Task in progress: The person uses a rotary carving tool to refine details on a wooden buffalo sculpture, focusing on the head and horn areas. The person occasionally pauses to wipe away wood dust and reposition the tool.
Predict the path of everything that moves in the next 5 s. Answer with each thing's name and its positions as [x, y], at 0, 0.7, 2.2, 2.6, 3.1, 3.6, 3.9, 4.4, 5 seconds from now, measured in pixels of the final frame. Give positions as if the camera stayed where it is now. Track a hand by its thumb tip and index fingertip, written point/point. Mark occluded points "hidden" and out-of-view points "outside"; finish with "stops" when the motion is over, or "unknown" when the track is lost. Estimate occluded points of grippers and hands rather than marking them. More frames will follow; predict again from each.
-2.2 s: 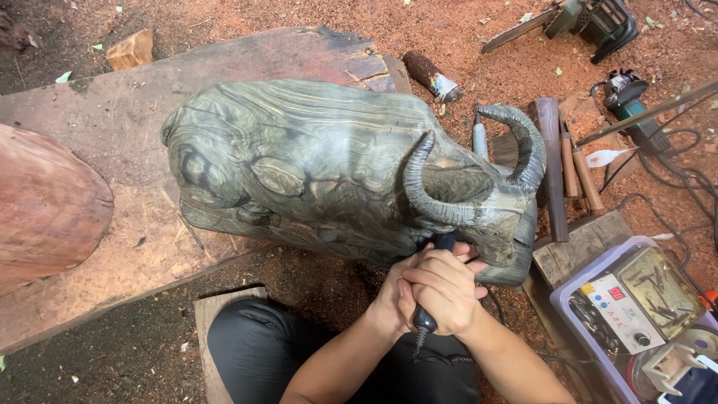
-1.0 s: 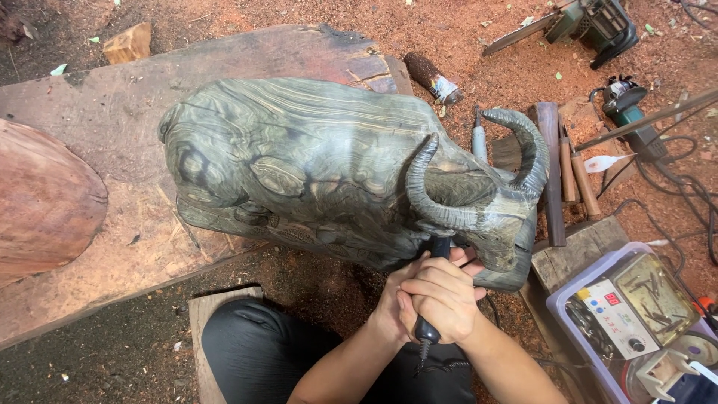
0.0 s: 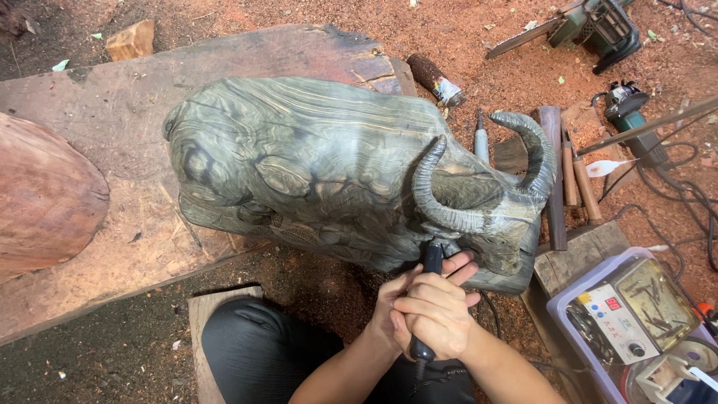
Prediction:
black rotary carving tool: [427, 301] [435, 295] [425, 314] [462, 356] [500, 382] [491, 351] [492, 357] [499, 390] [485, 323]
left hand: [410, 274]/[409, 288] [424, 263]/[451, 274] [415, 291]/[409, 304] [435, 314]/[465, 309] [460, 340]/[474, 320] [448, 307]/[464, 294] [450, 314]/[468, 299] [455, 333]/[474, 315] [461, 287]/[481, 280]
right hand: [424, 270]/[460, 260] [407, 307]/[405, 294] [429, 269]/[450, 259] outside/[451, 394] outside/[523, 402] outside/[523, 357] outside/[510, 383] outside [475, 349]/[479, 321]

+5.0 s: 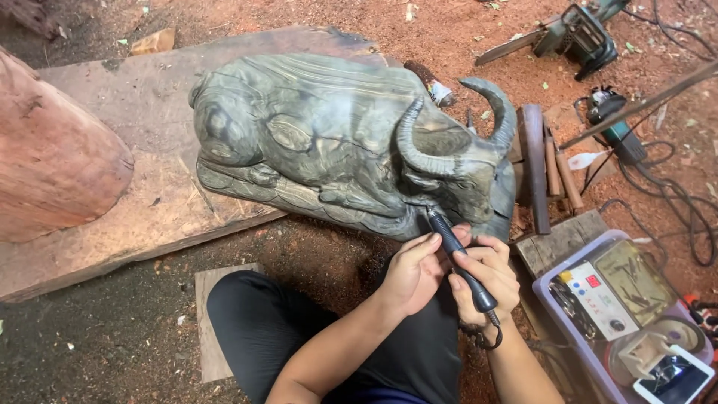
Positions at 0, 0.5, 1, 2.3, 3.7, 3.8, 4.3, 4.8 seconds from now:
black rotary carving tool: [461, 260] [451, 234] [448, 233] [461, 244] [453, 239] [453, 238] [453, 237] [463, 251]
left hand: [441, 233]/[460, 229] [430, 209]/[446, 204] [430, 207]/[442, 204] [440, 223]/[457, 222] [430, 203]/[447, 204] [431, 203]/[446, 204] [433, 201]/[442, 206] [434, 221]/[447, 214]
right hand: [451, 278]/[455, 255] [437, 238]/[442, 224] [435, 234]/[439, 222] [450, 252]/[455, 240] [436, 228]/[442, 218] [435, 227]/[441, 218] [435, 223]/[442, 215] [455, 264]/[456, 236]

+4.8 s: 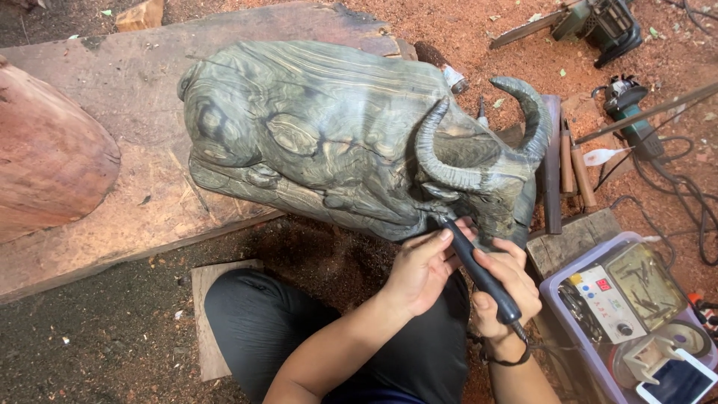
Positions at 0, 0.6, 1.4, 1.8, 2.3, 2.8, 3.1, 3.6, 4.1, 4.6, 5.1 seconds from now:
black rotary carving tool: [481, 270] [459, 241] stops
left hand: [449, 233]/[462, 225] [432, 207]/[456, 204] [428, 206]/[454, 202] [428, 206]/[453, 201] [429, 206]/[454, 202] [430, 204]/[455, 200] [429, 207]/[452, 201] [429, 207]/[453, 203] [430, 207]/[455, 203] [428, 207]/[456, 203] [430, 212]/[450, 209]
right hand: [474, 289]/[475, 255] [448, 245]/[452, 229] stops

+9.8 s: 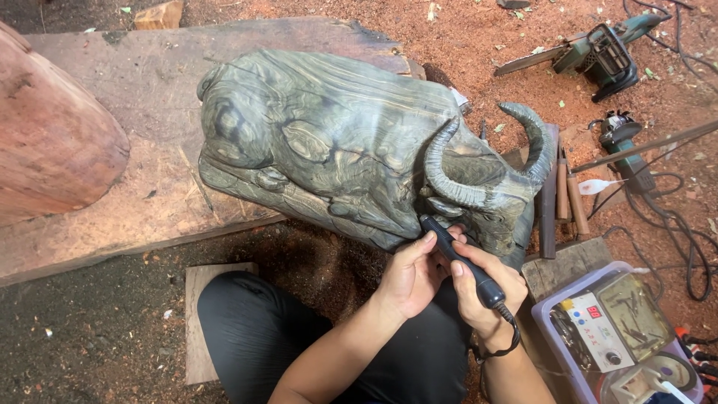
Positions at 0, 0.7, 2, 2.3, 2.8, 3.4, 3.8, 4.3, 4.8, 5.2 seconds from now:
black rotary carving tool: [463, 261] [462, 261] [463, 261] [462, 260] [464, 264] [466, 277] [464, 267] stops
left hand: [432, 233]/[456, 230] [432, 234]/[456, 230] [436, 231]/[455, 231] [436, 232]/[455, 230] [436, 234]/[457, 231] [439, 247]/[457, 242] [437, 240]/[458, 232] stops
right hand: [456, 263]/[460, 247] [454, 263]/[458, 247] [452, 260]/[457, 245] [453, 260]/[458, 245] [456, 262]/[459, 246] [453, 285]/[459, 261] [454, 268]/[459, 252] stops

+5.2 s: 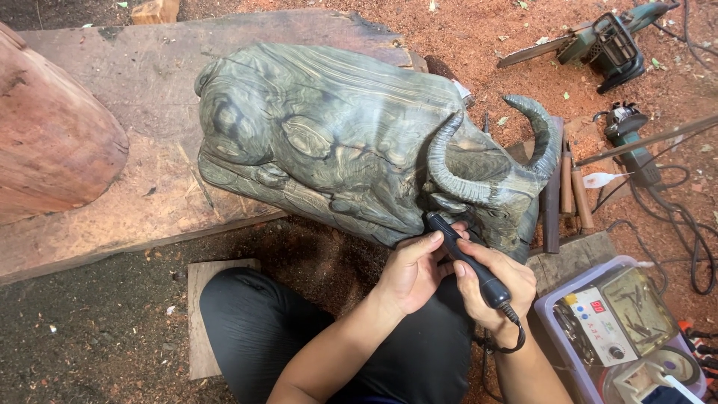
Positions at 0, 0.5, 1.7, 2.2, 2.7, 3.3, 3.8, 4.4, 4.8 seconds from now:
black rotary carving tool: [469, 260] [471, 260] [470, 263] [471, 263] [471, 265] [473, 264] [473, 264] [482, 316] [495, 317]
left hand: [441, 236]/[460, 227] [442, 234]/[460, 228] [441, 238]/[460, 228] [444, 237]/[462, 228] [443, 239]/[461, 228] [445, 239]/[462, 230] [444, 239]/[461, 229] [459, 276]/[481, 268] [465, 272]/[488, 274]
right hand: [459, 263]/[464, 247] [459, 261]/[465, 246] [460, 265]/[464, 251] [461, 263]/[466, 248] [461, 265]/[465, 249] [463, 265]/[467, 250] [463, 265]/[465, 252] [475, 330]/[480, 303] [479, 322]/[486, 304]

